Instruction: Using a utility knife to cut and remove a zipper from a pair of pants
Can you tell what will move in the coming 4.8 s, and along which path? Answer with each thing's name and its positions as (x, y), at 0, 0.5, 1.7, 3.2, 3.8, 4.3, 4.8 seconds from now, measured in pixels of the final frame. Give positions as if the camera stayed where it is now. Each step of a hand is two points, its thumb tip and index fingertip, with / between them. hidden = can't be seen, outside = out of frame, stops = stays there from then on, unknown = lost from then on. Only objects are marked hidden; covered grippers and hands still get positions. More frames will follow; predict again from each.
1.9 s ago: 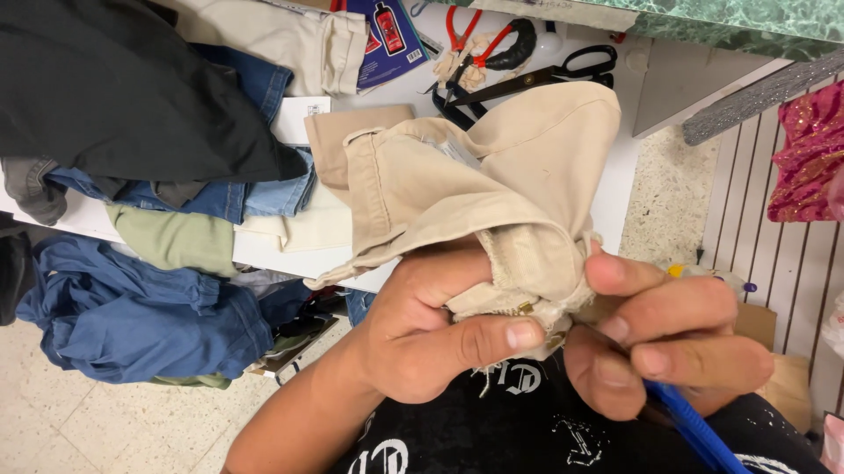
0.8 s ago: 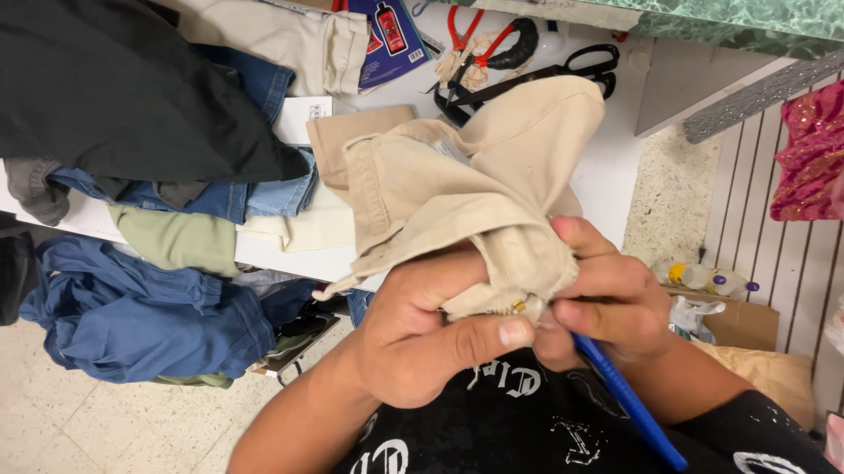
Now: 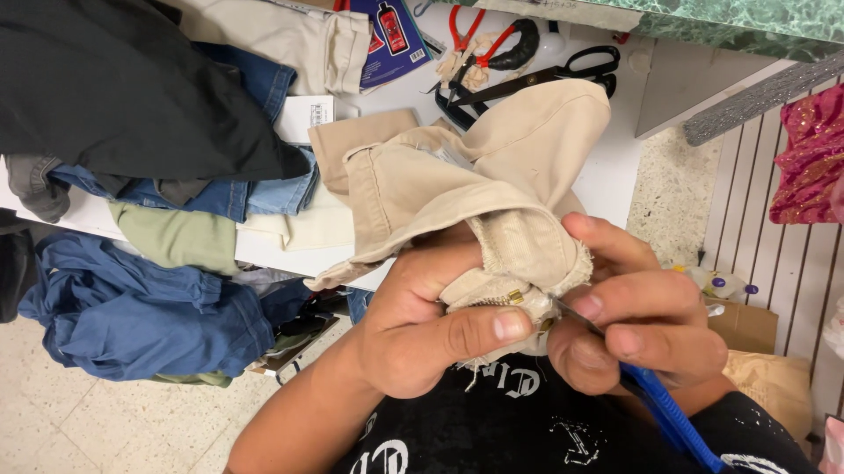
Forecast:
beige pants: (475, 182) (476, 180) (474, 176) (474, 183) (456, 180) (445, 193) (455, 173)
blue utility knife: (657, 398) (660, 397) (642, 394) (621, 383) (555, 321) (583, 291) (557, 354)
metal zipper with beige tape: (498, 302) (510, 303) (499, 312) (466, 285) (438, 257) (448, 283) (451, 262)
left hand: (520, 318)/(555, 278) (532, 324)/(568, 275) (512, 335)/(559, 276) (476, 309)/(484, 314) (426, 292)/(450, 264) (436, 295)/(449, 272) (492, 239)/(504, 254)
right hand: (612, 354)/(626, 344) (617, 348)/(632, 338) (590, 348)/(624, 351) (538, 320)/(552, 310) (475, 253)/(513, 235) (483, 250)/(516, 222) (471, 295)/(526, 265)

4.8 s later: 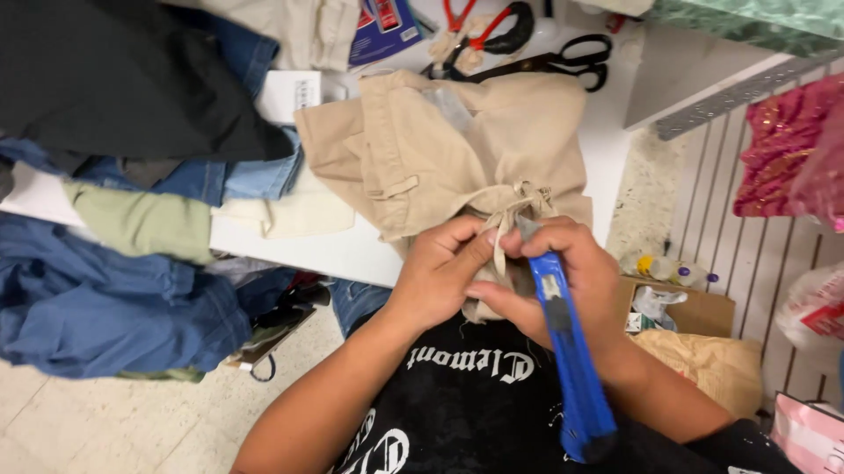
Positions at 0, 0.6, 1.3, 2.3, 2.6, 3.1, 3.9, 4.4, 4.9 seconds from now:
beige pants: (462, 158) (460, 156) (471, 168) (485, 147) (488, 142) (493, 144) (483, 143) (463, 165) (457, 166)
blue utility knife: (567, 345) (628, 296) (695, 290) (649, 347) (635, 348) (637, 344) (612, 308) (601, 307) (624, 277)
metal zipper with beige tape: (455, 252) (462, 221) (505, 257) (524, 262) (539, 277) (550, 277) (488, 246) (468, 235) (480, 254)
left hand: (498, 228)/(509, 244) (481, 236)/(480, 200) (506, 266)/(487, 277) (550, 228)/(536, 241) (550, 243)/(546, 252) (558, 245)/(559, 257) (521, 253)/(507, 214) (491, 243)/(475, 216) (481, 241)/(461, 249)
right hand: (477, 285)/(535, 255) (521, 250)/(538, 225) (528, 252)/(571, 230) (603, 256)/(631, 249) (584, 281)/(624, 275) (589, 288)/(628, 283) (578, 238)/(582, 219) (509, 226)/(539, 231) (510, 213)/(543, 214)

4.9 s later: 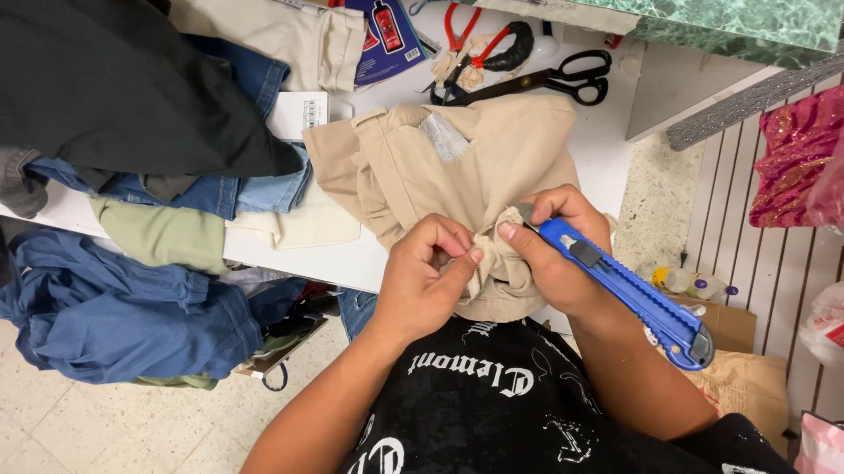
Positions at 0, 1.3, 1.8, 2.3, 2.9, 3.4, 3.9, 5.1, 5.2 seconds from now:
beige pants: (455, 178) (457, 183) (461, 178) (474, 178) (432, 190) (453, 181) (453, 178) (453, 170) (449, 173)
blue utility knife: (620, 287) (595, 290) (583, 310) (558, 289) (662, 435) (621, 400) (620, 388) (618, 369) (628, 349)
metal zipper with beige tape: (477, 263) hidden hidden hidden hidden (531, 273) (535, 272) (545, 259) (561, 283)
left hand: (479, 251)/(458, 258) (457, 263)/(461, 260) (465, 254)/(450, 251) (478, 223)/(454, 236) (486, 247)/(492, 250) (511, 279)/(510, 266) (518, 277)/(516, 263) (519, 273)/(517, 264) (527, 299)/(535, 301)
right hand: (507, 224)/(539, 224) (477, 243)/(510, 232) (486, 236)/(517, 229) (507, 218)/(551, 186) (620, 426)/(606, 384) (561, 322)/(620, 317) (566, 314)/(606, 306) (567, 290)/(607, 288) (578, 264)/(618, 265)

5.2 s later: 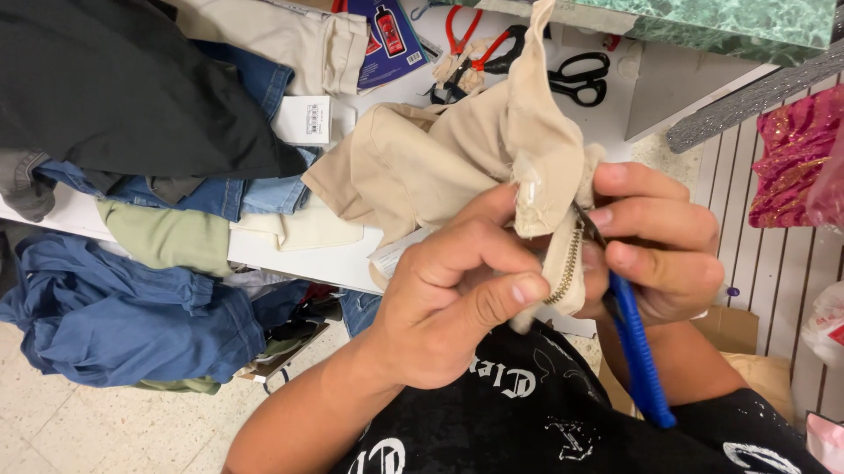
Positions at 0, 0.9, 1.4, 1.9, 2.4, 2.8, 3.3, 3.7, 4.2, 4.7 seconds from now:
beige pants: (455, 165) (454, 159) (447, 189) (447, 189) (447, 189) (459, 202) (453, 194) (409, 217) (393, 214) (405, 206)
blue utility knife: (632, 336) (642, 324) (628, 305) (465, 399) (454, 262) (683, 232) (624, 340) (614, 346) (599, 381) (519, 353)
metal zipper with beige tape: (566, 270) (539, 279) (397, 389) (376, 382) (373, 313) hidden hidden hidden hidden hidden
left hand: (532, 285)/(540, 288) (506, 298)/(512, 293) (444, 274)/(442, 271) (398, 300)/(395, 296) (360, 302)/(366, 293) (390, 277)/(391, 273) (403, 226)/(408, 210) (370, 265)/(354, 252) (312, 195)/(327, 204) (386, 292)/(403, 274)
right hand: (581, 255)/(620, 254) (581, 253)/(611, 249) (583, 245)/(566, 232) (397, 400)/(383, 363) (381, 263)/(382, 267) (598, 178)/(619, 165) (537, 277)/(570, 271) (529, 276)/(561, 288) (490, 348)/(515, 346) (439, 376)/(429, 323)

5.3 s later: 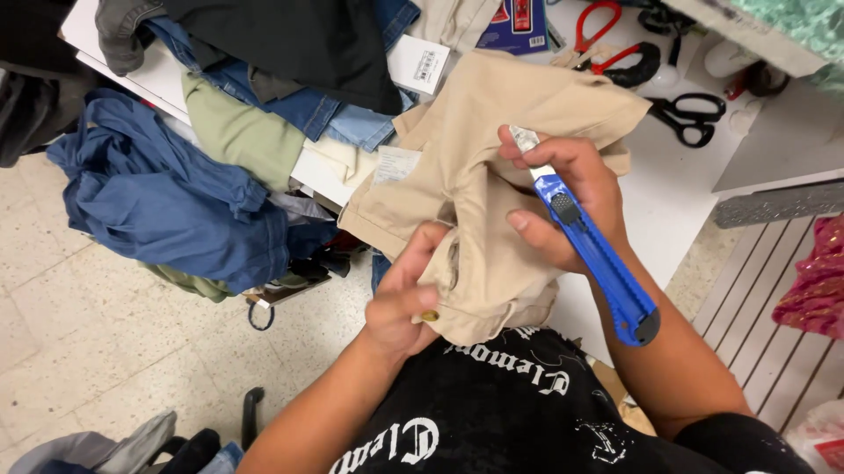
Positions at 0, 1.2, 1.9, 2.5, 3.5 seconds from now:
beige pants: (481, 198) (488, 181) (528, 162) (516, 172) (519, 170)
blue utility knife: (589, 248) (554, 189) (625, 248) (617, 330) (608, 336)
left hand: (443, 300)/(448, 259) (454, 253)/(452, 270) (488, 254)/(488, 203) (499, 273)/(503, 230) (479, 272)/(477, 209)
right hand: (503, 223)/(523, 163) (514, 158)/(525, 128) (588, 210)/(570, 178) (581, 240)/(564, 217) (570, 249)/(560, 225)

